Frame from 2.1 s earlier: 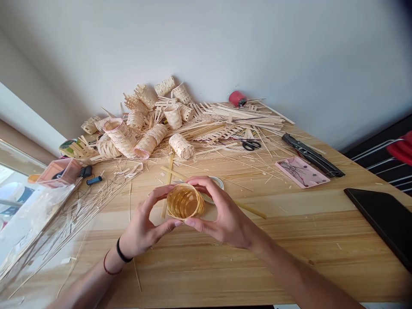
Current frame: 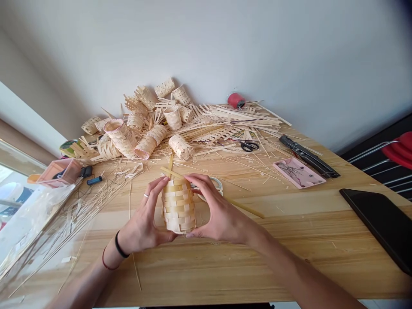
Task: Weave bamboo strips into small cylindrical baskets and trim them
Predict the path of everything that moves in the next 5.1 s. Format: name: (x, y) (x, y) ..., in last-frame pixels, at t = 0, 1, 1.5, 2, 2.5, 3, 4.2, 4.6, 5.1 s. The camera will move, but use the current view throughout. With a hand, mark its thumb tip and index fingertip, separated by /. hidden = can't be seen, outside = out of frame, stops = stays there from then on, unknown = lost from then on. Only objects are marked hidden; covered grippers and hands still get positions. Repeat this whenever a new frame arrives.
left hand: (177, 229)/(170, 178) (182, 236)/(166, 174) (181, 237)/(167, 178) (184, 247)/(171, 181) (169, 221)/(169, 181) (170, 213)/(174, 183) (171, 218)/(174, 191) (181, 239)/(172, 182) (184, 234)/(168, 179)
right hand: (185, 238)/(183, 175) (186, 234)/(187, 174) (190, 222)/(188, 169) (191, 207)/(184, 179) (181, 227)/(176, 186) (179, 228)/(175, 186) (179, 232)/(174, 188) (180, 226)/(178, 183) (185, 238)/(184, 173)

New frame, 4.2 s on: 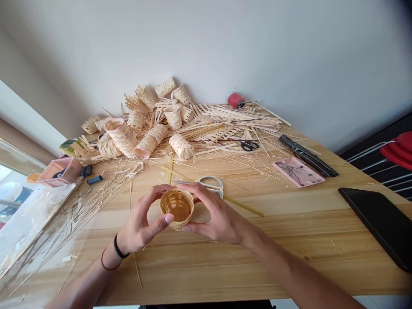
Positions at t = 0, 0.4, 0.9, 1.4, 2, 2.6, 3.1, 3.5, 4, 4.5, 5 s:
small woven bamboo basket: (176, 209) (177, 207) (181, 204) (180, 207) (180, 202) (180, 204) (170, 192) (172, 195) (174, 190) (175, 189) (174, 195)
left hand: (172, 217)/(175, 191) (182, 239)/(173, 182) (184, 234)/(169, 179) (186, 248)/(168, 180) (182, 244)/(168, 176) (180, 239)/(168, 177) (173, 215)/(157, 172) (175, 219)/(161, 173) (178, 218)/(164, 168) (177, 218)/(162, 169) (165, 213)/(177, 179)
right hand: (180, 232)/(174, 188) (180, 226)/(178, 183) (186, 238)/(185, 173) (187, 246)/(185, 176) (186, 243)/(184, 172) (183, 241)/(186, 172) (172, 220)/(174, 170) (177, 216)/(177, 173) (178, 214)/(181, 165) (176, 214)/(181, 166) (185, 194)/(183, 181)

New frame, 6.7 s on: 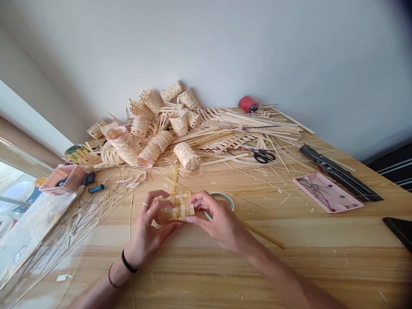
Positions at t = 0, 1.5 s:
left hand: (177, 217)/(174, 208) (178, 221)/(176, 196)
right hand: (187, 216)/(190, 205) (187, 218)/(183, 197)

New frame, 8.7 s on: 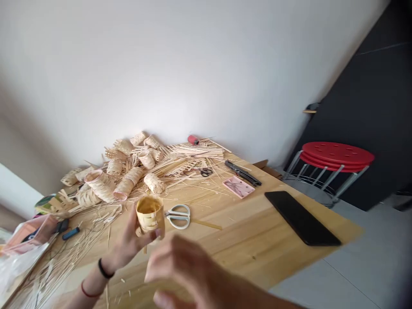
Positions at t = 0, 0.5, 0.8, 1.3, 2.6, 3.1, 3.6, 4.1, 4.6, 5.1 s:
small woven bamboo basket: (151, 215) (162, 231) (163, 223) (157, 225) (160, 219) (162, 216) (163, 221) stops
left hand: (158, 227)/(153, 199) (155, 229)/(151, 204) (166, 260)/(149, 202) (164, 250)/(146, 205) (163, 244)/(150, 209) (155, 237)/(153, 212) (152, 234)/(153, 215) (150, 232)/(153, 213) (152, 231)/(154, 216) (152, 232)/(154, 219)
right hand: (156, 282)/(141, 249) (171, 261)/(163, 203) (170, 250)/(159, 197) (164, 240)/(164, 200) (161, 235)/(167, 195) (164, 223)/(170, 191) (161, 227)/(162, 210) stops

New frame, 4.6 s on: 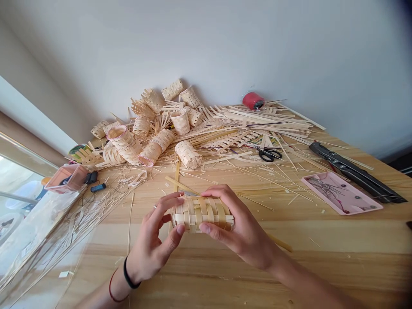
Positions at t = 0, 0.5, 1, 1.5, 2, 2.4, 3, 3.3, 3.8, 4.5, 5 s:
small woven bamboo basket: (201, 214) (201, 217) (201, 215) (200, 219) (198, 224) (203, 217) (202, 217) (202, 218) (200, 220) (201, 219) (199, 223)
left hand: (183, 225)/(186, 203) (183, 223)/(185, 205) (181, 222)/(185, 203) (185, 226)/(189, 205) (183, 230)/(190, 210) (190, 237)/(189, 205) (189, 234)/(187, 201) (188, 236)/(187, 202) (186, 234)/(186, 204) (180, 226)/(183, 203) (181, 226)/(183, 212)
right hand: (198, 222)/(200, 199) (197, 221)/(199, 200) (197, 221)/(200, 202) (195, 232)/(198, 204) (191, 238)/(194, 207) (198, 227)/(200, 202) (199, 230)/(199, 202) (198, 231)/(200, 203) (196, 234)/(199, 204) (195, 235)/(199, 204) (193, 240)/(196, 207)

